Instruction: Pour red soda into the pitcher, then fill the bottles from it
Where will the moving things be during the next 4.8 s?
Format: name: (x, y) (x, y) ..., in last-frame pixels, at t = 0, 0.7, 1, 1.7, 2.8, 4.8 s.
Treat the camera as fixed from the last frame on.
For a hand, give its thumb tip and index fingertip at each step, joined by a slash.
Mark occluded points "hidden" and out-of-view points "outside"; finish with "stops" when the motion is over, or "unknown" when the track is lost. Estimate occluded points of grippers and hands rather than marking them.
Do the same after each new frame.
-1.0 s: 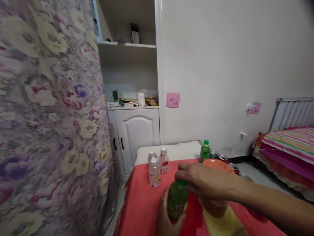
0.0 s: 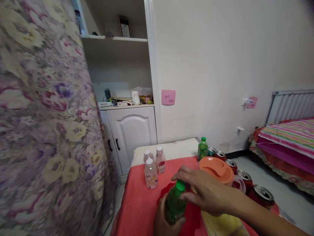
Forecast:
green plastic bottle: (175, 203) (175, 204) (176, 204) (173, 200) (174, 197) (178, 203)
green bottle cap: (180, 186) (181, 188) (182, 186) outside (245, 219) hidden
left hand: (179, 217)/(169, 194) (178, 216)/(168, 194) (178, 218)/(168, 194) (181, 208)/(168, 192) (180, 205)/(169, 190) (181, 217)/(171, 193)
right hand: (182, 196)/(175, 185) (185, 194)/(175, 194) (181, 197)/(176, 189) outside (248, 220)/(245, 212) unknown

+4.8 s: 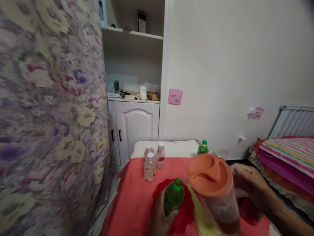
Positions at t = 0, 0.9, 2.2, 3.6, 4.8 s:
clear pitcher with orange lid: hidden (210, 186) (207, 181) stops

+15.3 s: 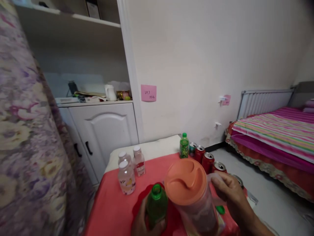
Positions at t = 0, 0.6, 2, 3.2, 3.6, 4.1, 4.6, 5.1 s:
clear pitcher with orange lid: (192, 197) (192, 190) hidden (186, 180) stops
left hand: (165, 215)/(154, 194) (163, 220)/(157, 194) (161, 228)/(158, 197) stops
right hand: (210, 177)/(219, 190) (208, 168)/(216, 179) unknown

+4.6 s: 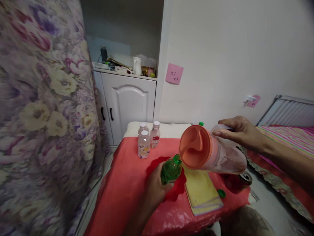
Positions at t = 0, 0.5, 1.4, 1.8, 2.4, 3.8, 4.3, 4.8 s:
right hand: (213, 133)/(228, 139) (213, 134)/(228, 140) (213, 134)/(227, 140) (213, 134)/(227, 140) (212, 134)/(227, 139) (213, 130)/(233, 135) stops

